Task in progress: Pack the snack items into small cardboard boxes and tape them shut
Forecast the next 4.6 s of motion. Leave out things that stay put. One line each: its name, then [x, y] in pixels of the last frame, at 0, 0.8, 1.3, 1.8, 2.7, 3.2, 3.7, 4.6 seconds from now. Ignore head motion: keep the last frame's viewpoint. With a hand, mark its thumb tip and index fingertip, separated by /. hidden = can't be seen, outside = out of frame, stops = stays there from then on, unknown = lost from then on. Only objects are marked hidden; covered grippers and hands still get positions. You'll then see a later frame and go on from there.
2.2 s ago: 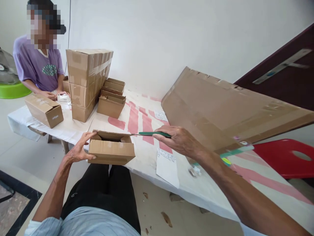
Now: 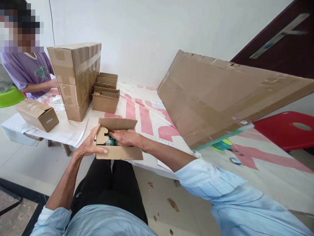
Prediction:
green snack can: [112, 140] [125, 122] [111, 109] [109, 111] [108, 96] [107, 96] [112, 82] [99, 102]
left hand: [107, 152]/[101, 124] [109, 142]/[101, 115] [101, 109]/[91, 93] [91, 105]/[94, 100] [104, 110]/[101, 101] [105, 107]/[101, 100] [109, 102]/[104, 83] [102, 114]/[94, 104]
right hand: [115, 142]/[108, 138] [128, 127]/[123, 104] [134, 105]/[130, 92] [124, 114]/[123, 98] [117, 104]/[118, 90] [114, 102]/[114, 92] [121, 92]/[123, 75] [134, 126]/[130, 125]

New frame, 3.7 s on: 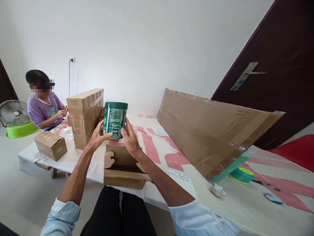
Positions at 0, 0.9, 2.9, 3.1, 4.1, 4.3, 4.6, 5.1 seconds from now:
small cardboard box: [125, 168] [127, 166] [112, 135] [110, 132] [113, 125] [112, 127] [111, 131] [111, 131]
green snack can: [115, 120] [107, 132] [116, 121] [116, 121] [116, 121] [116, 121] hidden hidden
left hand: [113, 133]/[109, 120] [109, 143]/[102, 133] [111, 155]/[109, 157] [115, 150]/[112, 153] [118, 133]/[115, 139] [119, 140]/[117, 142] [105, 147]/[105, 142] [61, 148]/[57, 141]
right hand: [122, 126]/[123, 114] [138, 155]/[135, 154] [125, 128]/[125, 132] [127, 130]/[126, 131] [150, 172]/[148, 170] [149, 174]/[148, 172] [149, 178]/[148, 175] [148, 180]/[147, 177]

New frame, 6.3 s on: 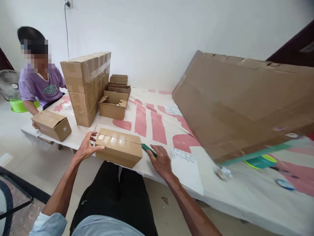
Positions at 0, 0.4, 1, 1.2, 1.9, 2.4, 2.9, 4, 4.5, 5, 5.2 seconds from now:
small taped cardboard box: [118, 147] [122, 148] [128, 151] [132, 153] [136, 151] [140, 150] [139, 149] [137, 150] [137, 150] [131, 144] [129, 141]
small white sticker: hidden hidden hidden hidden [121, 144] [129, 139] [126, 138] [126, 136] [126, 136] [166, 117] [172, 129]
left hand: [103, 146]/[98, 134] [108, 153]/[104, 134] [111, 158]/[109, 138] [114, 163]/[116, 139] [129, 167]/[124, 132] [136, 161]/[127, 139] [132, 161]/[125, 134] [130, 157]/[125, 129] [129, 157]/[124, 130] [122, 154]/[118, 129] [118, 149]/[113, 128]
right hand: [148, 150]/[147, 147] [146, 147]/[141, 142] [152, 144]/[150, 145] [151, 143]/[149, 139] [154, 143]/[151, 140] [159, 144]/[154, 141] unknown

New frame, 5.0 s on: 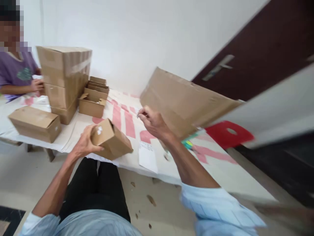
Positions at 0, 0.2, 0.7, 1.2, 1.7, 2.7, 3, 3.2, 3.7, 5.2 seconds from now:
small taped cardboard box: [111, 140] [110, 138] [109, 137] [109, 138] [109, 137] [110, 143] [109, 143] [109, 143] [103, 145] [102, 142]
small white sticker: [139, 116] [142, 126] [146, 141] [143, 141] [143, 141] [144, 149] [144, 146] hidden hidden hidden
left hand: [104, 149]/[99, 127] [99, 146]/[95, 125] [100, 144]/[94, 124] [100, 145]/[94, 124] [101, 145]/[94, 124] [98, 153]/[95, 132] [98, 154]/[96, 133] [98, 154]/[95, 133] [88, 153]/[84, 133] [128, 152]/[119, 155]
right hand: [140, 117]/[140, 119] [153, 136]/[154, 137] [149, 145]/[148, 146] [147, 145]/[144, 145] [141, 146]/[142, 141] [145, 150]/[143, 152] [145, 147]/[144, 148] [140, 142]/[139, 144] [122, 142]/[120, 141] [132, 158]/[124, 152]

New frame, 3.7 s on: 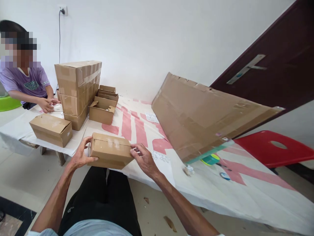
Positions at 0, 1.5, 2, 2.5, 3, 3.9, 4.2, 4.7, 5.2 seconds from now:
small taped cardboard box: [111, 151] [111, 148] [111, 148] [111, 148] [106, 147] stops
small white sticker: hidden [132, 158] [134, 164] [135, 164] [169, 156] [160, 153] stops
left hand: [96, 158]/[93, 138] [136, 160]/[128, 162] [129, 164]/[135, 169] [131, 167]/[139, 171] [95, 147]/[90, 129] [96, 149]/[90, 130] [96, 149]/[90, 130] [95, 150]/[87, 133] [94, 149]/[87, 133]
right hand: [131, 149]/[129, 148] [141, 166]/[132, 159] [134, 162]/[132, 166] [133, 163]/[134, 167] [168, 156]/[168, 160] [161, 156]/[159, 156] [160, 155]/[159, 154] [161, 155]/[157, 155] [162, 155]/[159, 153]

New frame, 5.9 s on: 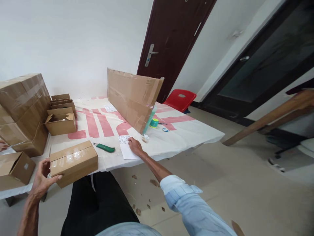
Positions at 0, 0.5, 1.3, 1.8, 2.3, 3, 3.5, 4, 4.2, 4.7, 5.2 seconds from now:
green utility knife: [105, 147] [106, 151] [79, 148] [67, 155] [69, 153] [106, 143] [104, 151] [101, 164] stops
small taped cardboard box: [74, 163] [77, 165] [79, 168] [78, 169] [78, 168] [77, 166] [79, 166] [77, 166] [76, 166] [79, 164] [78, 164]
left hand: [61, 173]/[50, 161] [63, 179]/[54, 165] [65, 183]/[60, 163] [65, 183]/[60, 163] [64, 183]/[59, 163] [64, 186]/[56, 158] [53, 173]/[56, 158] [64, 183]/[57, 156] stops
right hand: [126, 142]/[127, 140] [110, 153]/[112, 152] [84, 145]/[89, 148] [74, 151]/[77, 153] [74, 150]/[77, 150] [112, 143]/[109, 142] [94, 153]/[91, 148] [93, 179]/[90, 180] [89, 168]/[87, 169] [101, 146]/[96, 142] [88, 162]/[87, 161]

